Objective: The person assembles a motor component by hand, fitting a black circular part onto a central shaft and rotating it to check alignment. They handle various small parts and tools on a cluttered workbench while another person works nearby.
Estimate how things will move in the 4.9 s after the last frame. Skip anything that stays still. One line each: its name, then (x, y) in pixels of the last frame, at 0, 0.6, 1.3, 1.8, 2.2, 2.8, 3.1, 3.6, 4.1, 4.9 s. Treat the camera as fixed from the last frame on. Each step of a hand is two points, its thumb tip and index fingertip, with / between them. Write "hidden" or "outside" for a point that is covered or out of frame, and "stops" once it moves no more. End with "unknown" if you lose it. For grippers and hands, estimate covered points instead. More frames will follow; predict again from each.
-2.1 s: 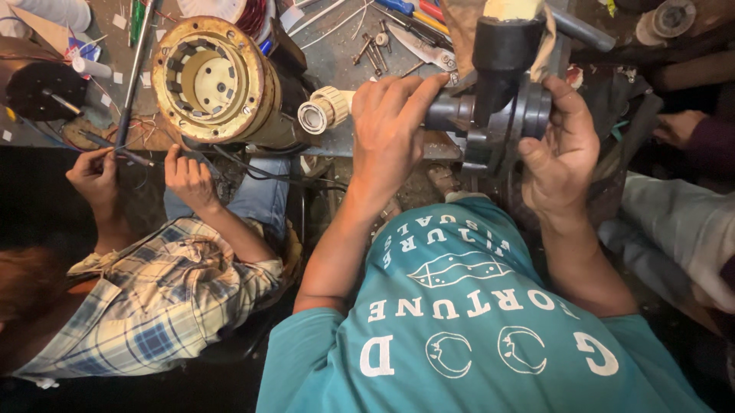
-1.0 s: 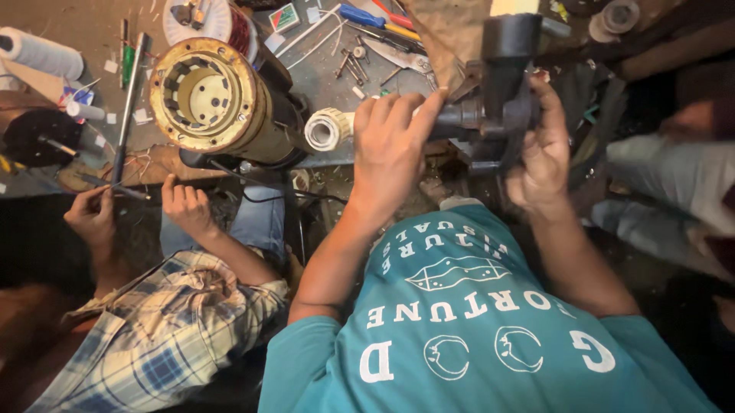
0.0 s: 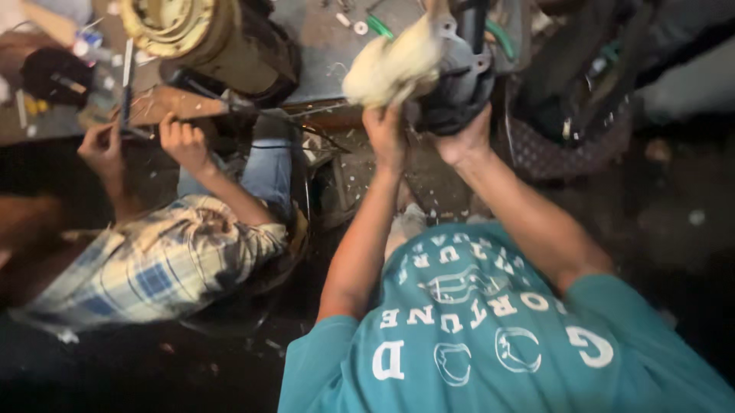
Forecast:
black pump housing with cream pipes: (450, 63) (465, 91) (434, 105) (409, 94) (406, 86) (404, 85) (388, 89) (383, 91) (408, 84) (429, 73)
black round impeller assembly: (457, 112) (479, 133) (472, 111) (449, 111) (448, 97) (444, 94) (427, 100) (419, 104) (439, 100) (469, 99)
left hand: (399, 109)/(389, 84) (444, 100)/(431, 81) (397, 112)/(415, 86) (375, 101)/(400, 80) (373, 99)/(393, 67) (368, 102)/(392, 60) (360, 98)/(400, 67) (364, 96)/(401, 70) (373, 96)/(393, 82) (383, 98)/(387, 71)
right hand: (471, 79)/(450, 62) (497, 96)/(472, 79) (465, 109)/(475, 78) (447, 152)/(456, 67) (443, 133)/(459, 57) (445, 143)/(459, 54) (434, 137)/(461, 79) (424, 137)/(438, 101) (445, 145)/(481, 90) (473, 85)/(478, 60)

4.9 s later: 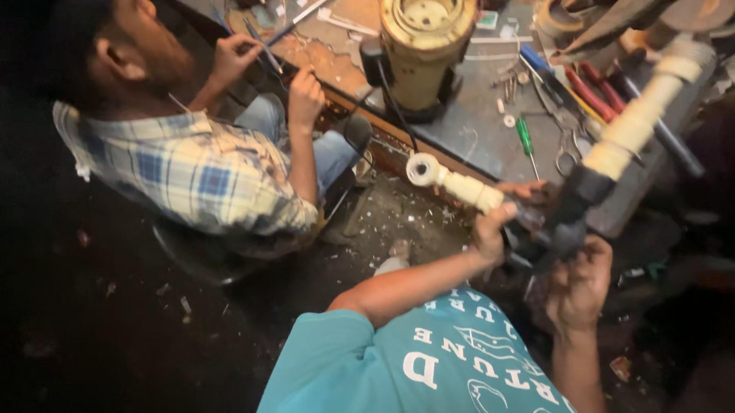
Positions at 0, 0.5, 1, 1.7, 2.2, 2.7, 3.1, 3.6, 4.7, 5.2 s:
black pump housing with cream pipes: (554, 224) (568, 190) (575, 185) (656, 238) (661, 256) (637, 251) (634, 248) (632, 252) (611, 180) (579, 111)
black round impeller assembly: (560, 262) (570, 260) (568, 256) (588, 281) (593, 297) (583, 295) (582, 296) (582, 295) (591, 243) (607, 265)
left hand: (511, 212)/(526, 196) (540, 204)/(542, 182) (551, 211)/(553, 188) (579, 237)/(589, 209) (579, 261)/(596, 222) (578, 264)/(584, 221) (580, 269)/(589, 216) (578, 258)/(581, 216) (569, 160)/(573, 145) (553, 76)/(554, 90)
right hand: (579, 260)/(585, 241) (585, 251)/(610, 225) (584, 257)/(574, 220) (620, 291)/(621, 242) (646, 309)/(624, 256) (611, 271)/(599, 248) (607, 270)/(596, 246) (613, 273)/(597, 248) (626, 247)/(615, 222) (643, 273)/(632, 247)

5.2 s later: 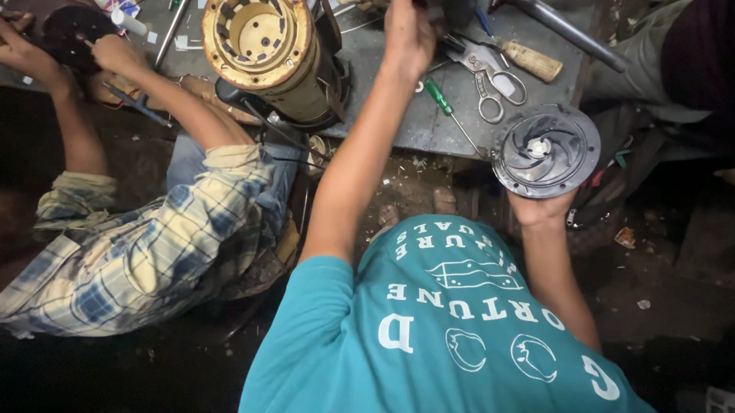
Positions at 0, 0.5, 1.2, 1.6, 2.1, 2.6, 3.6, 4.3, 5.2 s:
black round impeller assembly: (544, 150) (541, 152) (529, 147) (491, 154) (497, 157) (442, 118) (401, 101) stops
left hand: outside outside (495, 155)/(474, 90) (486, 198)/(451, 116) (457, 161)/(467, 150) (410, 140)/(415, 127) (379, 192)/(377, 182) (353, 278)/(350, 276) (297, 341)/(299, 339)
right hand: (576, 144)/(553, 124) (573, 143)/(551, 124) (556, 142)/(533, 123) (514, 151)/(486, 141) (522, 158)/(497, 145) (550, 142)/(538, 135) (582, 136)/(584, 126) (618, 128)/(619, 115) (624, 121)/(627, 113)

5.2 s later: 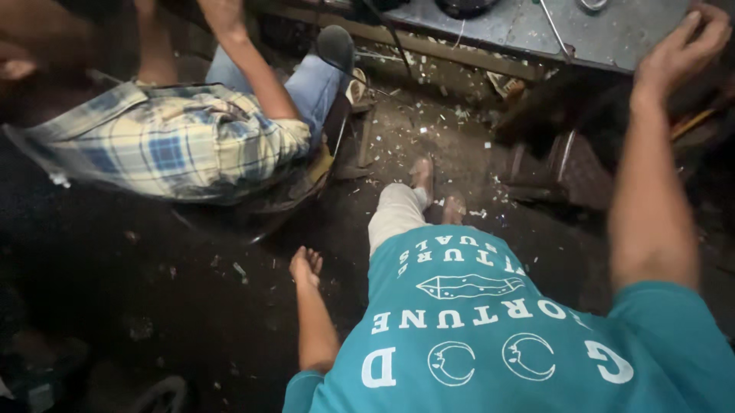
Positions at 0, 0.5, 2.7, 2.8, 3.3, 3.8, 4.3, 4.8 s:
left hand: (305, 244)/(307, 243) (256, 254)/(271, 239) (246, 253)/(250, 258) (241, 254)/(246, 257) (224, 248)/(230, 251) (224, 254)/(228, 254) (231, 243)/(234, 245) (249, 242)/(249, 250)
right hand: (699, 10)/(704, 2) outside outside outside (659, 3)/(671, 4) (667, 2)/outside outside outside

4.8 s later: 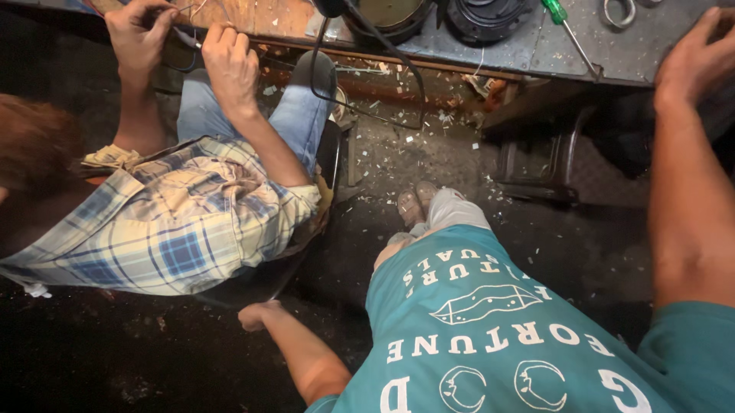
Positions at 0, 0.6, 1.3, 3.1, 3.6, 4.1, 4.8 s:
beige cloth rag: hidden hidden hidden hidden hidden outside (454, 148)
left hand: (266, 303)/(267, 310) (246, 300)/(251, 304) (242, 306)/(245, 300) (423, 296)/(423, 303) (380, 261)/(373, 265) (391, 185)/(381, 168) (444, 146)/(445, 139)

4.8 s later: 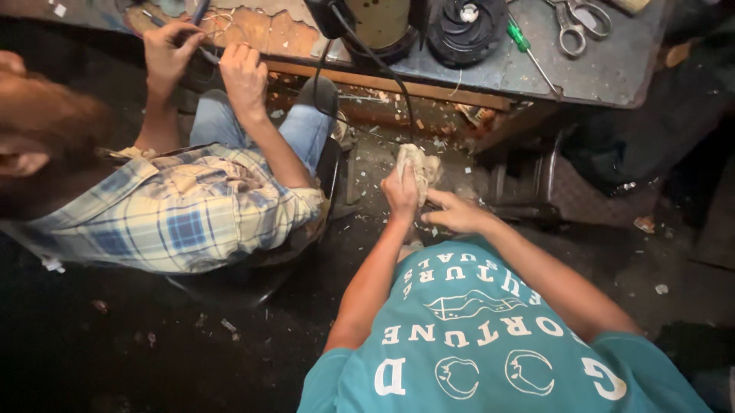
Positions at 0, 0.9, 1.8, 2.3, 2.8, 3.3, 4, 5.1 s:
beige cloth rag: (417, 170) (452, 146) (443, 140) (442, 146) (410, 155) (437, 125) (439, 134) (443, 135)
left hand: (408, 167)/(410, 161) (439, 148)/(473, 138) (417, 147)/(458, 141) (432, 152)/(461, 152) (403, 146)/(402, 136) (446, 132)/(429, 117) (448, 141)/(434, 127) (453, 135)/(452, 125)
right hand: (420, 216)/(409, 193) (464, 135)/(455, 129) (457, 133)/(451, 124) (451, 143)/(444, 131) (435, 217)/(428, 178) (445, 183)/(431, 147) (450, 193)/(440, 165) (457, 176)/(452, 152)

